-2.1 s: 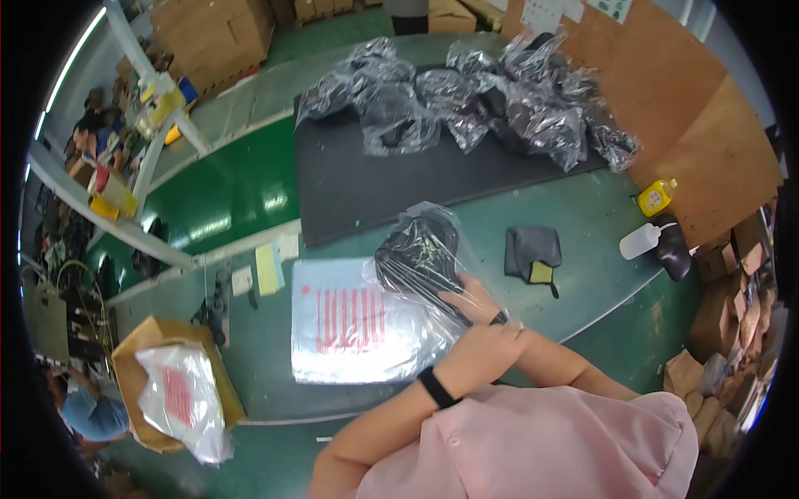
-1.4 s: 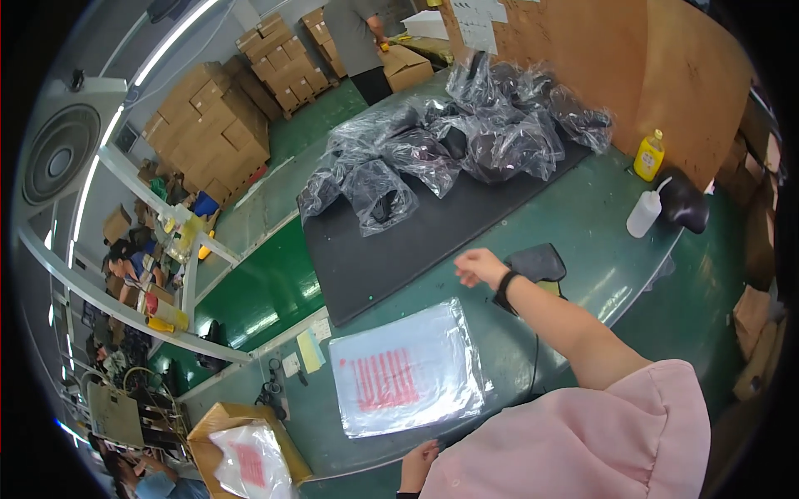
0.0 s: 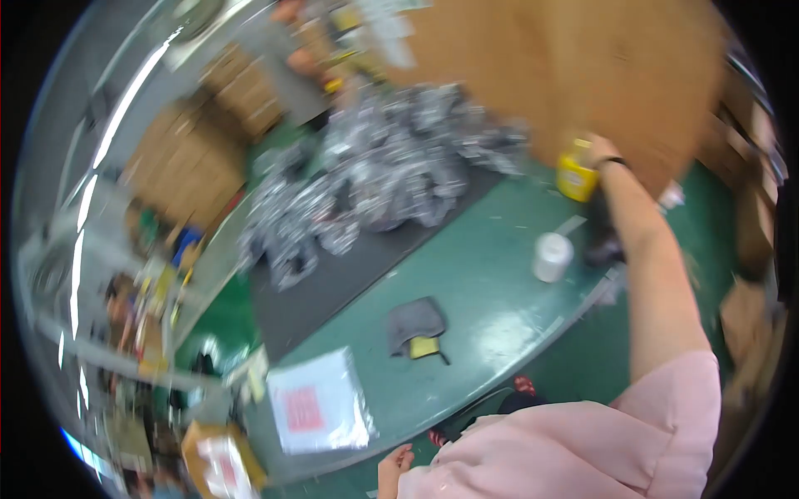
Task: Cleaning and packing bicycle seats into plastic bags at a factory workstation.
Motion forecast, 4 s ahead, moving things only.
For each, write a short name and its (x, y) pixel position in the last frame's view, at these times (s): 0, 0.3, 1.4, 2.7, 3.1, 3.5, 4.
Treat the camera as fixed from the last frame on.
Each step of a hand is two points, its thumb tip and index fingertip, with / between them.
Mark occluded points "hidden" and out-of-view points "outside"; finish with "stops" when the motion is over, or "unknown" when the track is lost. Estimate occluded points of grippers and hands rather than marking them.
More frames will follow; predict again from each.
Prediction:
yellow drink bottle: (577, 173) (596, 178) (411, 419) (381, 479) (387, 464) (396, 471) outside
small yellow bottle cap: hidden hidden hidden (358, 488) (374, 462) (331, 479) (446, 400)
left hand: (411, 455)/(409, 448) (430, 475)/(427, 469) (442, 426)/(385, 398) (408, 481)/(352, 443) (414, 478)/(358, 443) (405, 496)/(369, 440) outside
right hand: (579, 156)/(581, 145) (596, 144)/(598, 131) (405, 379)/(407, 375) (385, 477)/(369, 467) (384, 463)/(379, 440) (369, 468)/(330, 464) (456, 402)/(452, 385)

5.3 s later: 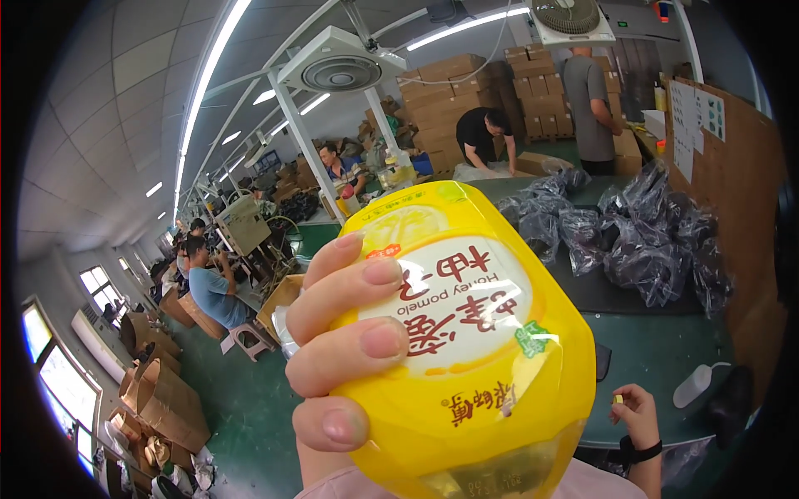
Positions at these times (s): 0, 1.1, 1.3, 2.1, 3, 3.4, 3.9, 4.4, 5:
yellow drink bottle: (459, 349) (466, 327) (480, 321) (536, 290) (552, 285) (512, 335) (537, 413) (530, 451) (534, 447)
small yellow bottle cap: (618, 399) (615, 402) (614, 402) (616, 409) (616, 414) (618, 417) (617, 408) (567, 441) (572, 436)
left hand: (517, 329)/(375, 401) (488, 369)/(389, 418) (514, 366)/(389, 439) (554, 307)/(436, 402) (573, 325)/(447, 392) (496, 318)/(369, 335) (518, 457)/(543, 369) (510, 479)/(553, 421) (513, 470)/(560, 422)
right hand: (615, 408)/(617, 396) (611, 411)/(614, 399) (611, 411)/(614, 400) (612, 417)/(615, 407) (612, 424)/(617, 416) (616, 421)/(618, 421) (615, 416)/(619, 388) (578, 462)/(562, 453) (564, 461)/(570, 447)

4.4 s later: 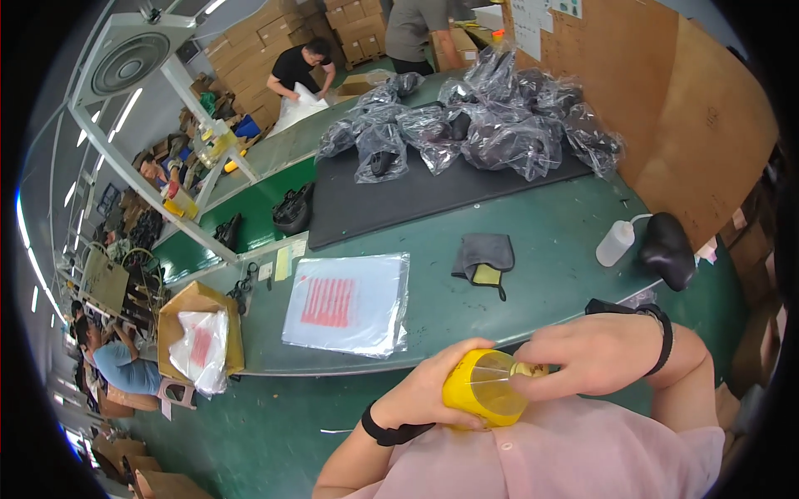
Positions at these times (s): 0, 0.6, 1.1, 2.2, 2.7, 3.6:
yellow drink bottle: (484, 388) (480, 380) (477, 377) (478, 371) (474, 369) (461, 370)
small yellow bottle cap: (526, 372) (533, 362) (535, 362) (557, 350) (542, 352) (512, 366)
left hand: (484, 427)/(490, 344) (480, 416)/(498, 341) (483, 413)/(492, 339) (497, 401)/(493, 329) (483, 400)/(481, 332) (461, 402)/(462, 341)
right hand: (552, 387)/(528, 389) (534, 391)/(531, 375) (524, 385)/(535, 353) (548, 368)/(551, 343) (529, 374)/(536, 349) (497, 377)/(516, 360)

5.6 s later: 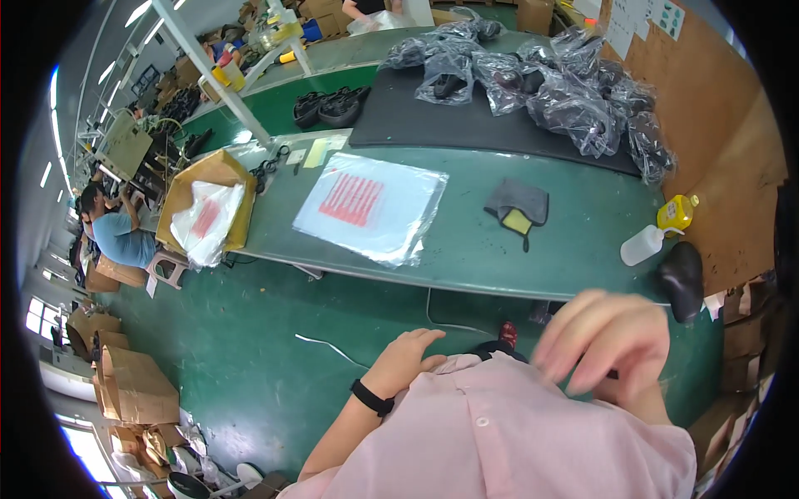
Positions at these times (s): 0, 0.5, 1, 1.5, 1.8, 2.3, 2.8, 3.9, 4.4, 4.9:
black bicycle seat: (308, 109) (308, 109) (308, 109) (308, 109) (308, 109) (308, 109) (313, 109) (295, 201) stops
left hand: (444, 358)/(440, 335) (361, 371)/(357, 352) (319, 334)/(316, 320) (278, 232)/(279, 222) (276, 202)/(273, 192) (292, 173)/(286, 161) (323, 124)/(318, 131) (274, 220)/(273, 218) stops

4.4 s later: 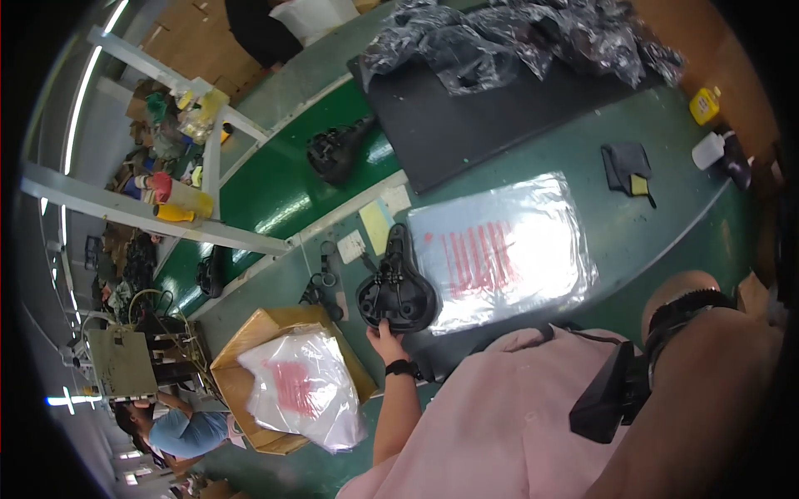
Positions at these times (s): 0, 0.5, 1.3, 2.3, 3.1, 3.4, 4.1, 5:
black bicycle seat: (396, 288) (393, 290) (390, 292) (392, 288) (393, 283) (387, 285) (456, 312) (488, 294)
left hand: (382, 320)/(376, 319) (380, 322)/(374, 322) (375, 325)/(369, 326) (375, 321)/(371, 322) (380, 319)/(388, 318) (378, 322)/(386, 320) (445, 368)/(442, 349) (453, 339)/(448, 322)

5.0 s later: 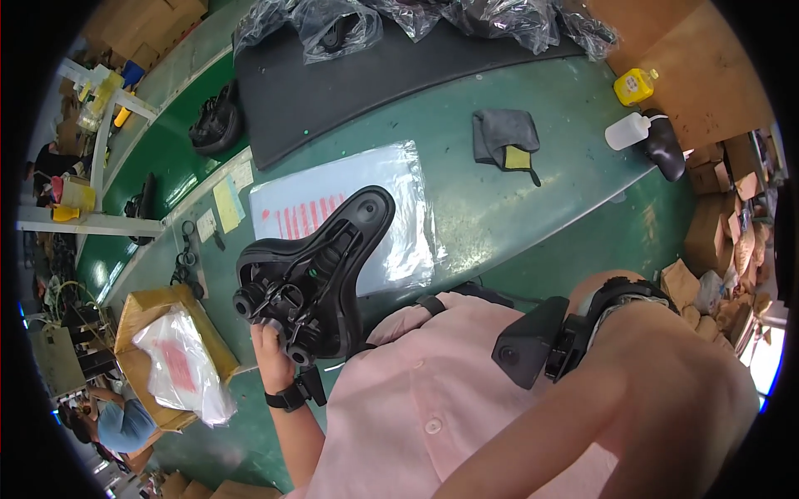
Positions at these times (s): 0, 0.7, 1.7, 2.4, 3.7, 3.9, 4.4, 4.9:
black bicycle seat: (310, 277) (340, 246) (457, 168) (455, 168) (340, 246) (336, 226) (347, 163) (401, 38)
clear plastic bag: hidden hidden (347, 229) (354, 226) (312, 238) (309, 224) (348, 164) (411, 43)
left hand: (271, 324)/(270, 305) (264, 247)/(262, 227) (401, 226)/(389, 225) (351, 221)/(359, 232) (290, 251)/(294, 241) (293, 278)/(293, 263) (452, 247)/(457, 238) (301, 112)/(293, 100)

